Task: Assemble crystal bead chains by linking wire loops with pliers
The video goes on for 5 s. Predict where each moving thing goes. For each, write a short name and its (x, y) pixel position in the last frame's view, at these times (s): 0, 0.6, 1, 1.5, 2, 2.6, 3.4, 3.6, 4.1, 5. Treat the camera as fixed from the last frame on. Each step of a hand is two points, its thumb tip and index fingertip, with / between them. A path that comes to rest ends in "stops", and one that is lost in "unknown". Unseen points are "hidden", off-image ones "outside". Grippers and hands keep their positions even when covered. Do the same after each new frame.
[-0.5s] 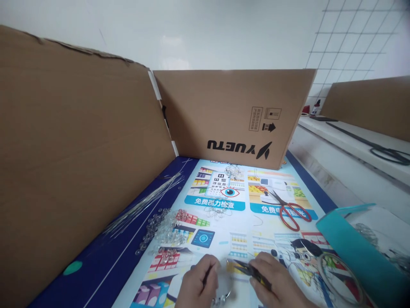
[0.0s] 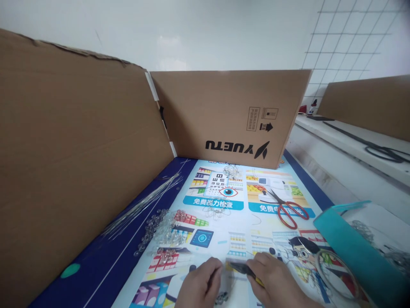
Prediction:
yellow-handled pliers: (252, 273) (251, 267) (251, 268) (252, 269) (251, 260) (253, 255) (263, 248) stops
wire loop with crystal beads: (224, 288) (224, 287) (226, 289) (225, 287) (222, 284) (224, 283) (221, 277) (219, 278) (218, 272) (215, 272)
left hand: (219, 269)/(223, 275) (216, 266)/(230, 265) (225, 266)/(234, 266) (220, 266)/(237, 263) (215, 261)/(220, 267) (211, 261)/(216, 266) (213, 254)/(217, 259) (213, 254)/(216, 262) (209, 250)/(214, 255) (198, 275)/(210, 281)
right hand: (254, 277)/(247, 271) (257, 266)/(254, 270) (255, 266)/(253, 268) (255, 266)/(253, 267) (256, 262)/(253, 260) (253, 259)/(247, 246) (245, 263)/(236, 259) (233, 272)/(228, 275) (233, 269)/(231, 275) (230, 277)/(224, 275)

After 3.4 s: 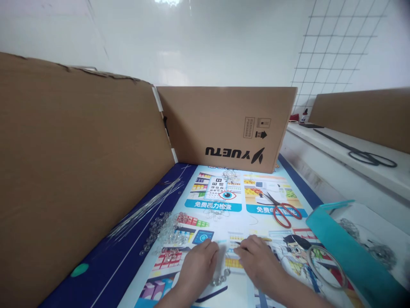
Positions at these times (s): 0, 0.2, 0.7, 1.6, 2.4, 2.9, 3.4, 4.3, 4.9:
wire loop with crystal beads: (222, 271) (220, 272) (218, 267) (216, 265) (220, 266) (218, 262) (217, 260) (221, 253) (219, 254)
left hand: (213, 250)/(218, 255) (214, 251)/(217, 258) (210, 247)/(215, 252) (201, 269)/(211, 274) (198, 274)/(212, 274) (206, 267)/(214, 272) (204, 271)/(214, 262) (221, 266)/(220, 256) (216, 261)/(217, 257)
right hand: (243, 257)/(235, 254) (232, 266)/(227, 268) (232, 264)/(230, 269) (229, 269)/(224, 268) (233, 267)/(221, 267) (231, 252)/(223, 254) (237, 257)/(228, 243) (236, 258)/(226, 257) (233, 257)/(225, 255)

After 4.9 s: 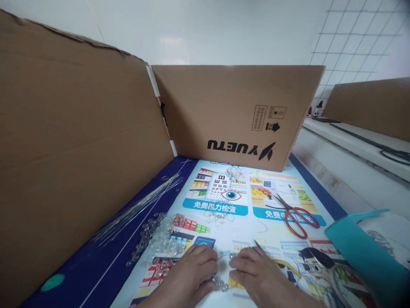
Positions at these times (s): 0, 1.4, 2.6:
wire loop with crystal beads: (222, 274) (231, 280) (225, 271)
left hand: (218, 284)/(220, 278) (219, 264)/(227, 266) (218, 285)/(220, 283)

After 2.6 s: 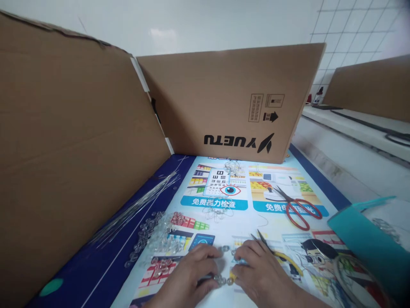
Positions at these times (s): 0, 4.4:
wire loop with crystal beads: (225, 268) (234, 248)
left hand: (217, 283)/(219, 281) (222, 307)/outside
right hand: (236, 276)/(235, 276) outside

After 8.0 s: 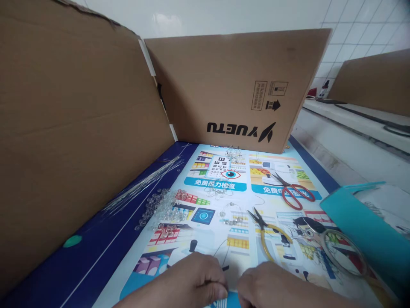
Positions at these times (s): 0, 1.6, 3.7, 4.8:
thin bent silver wire: (229, 275) (231, 251) (225, 249) (228, 265)
right hand: outside (248, 264)/(244, 269) unknown

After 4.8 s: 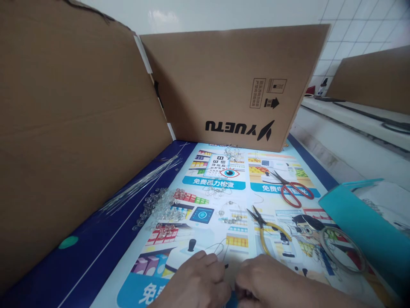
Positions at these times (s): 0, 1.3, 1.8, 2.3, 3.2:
thin bent silver wire: (227, 264) (230, 254) (230, 247) (229, 247) (217, 237)
left hand: (228, 286)/(217, 299) (216, 267)/(215, 273) (209, 258)/(217, 261) (227, 251)/(225, 254) (210, 238)/(214, 241)
right hand: (246, 307)/outside (243, 265)/(246, 273) (249, 260)/(245, 264) (236, 247)/(236, 251) (249, 298)/(247, 300)

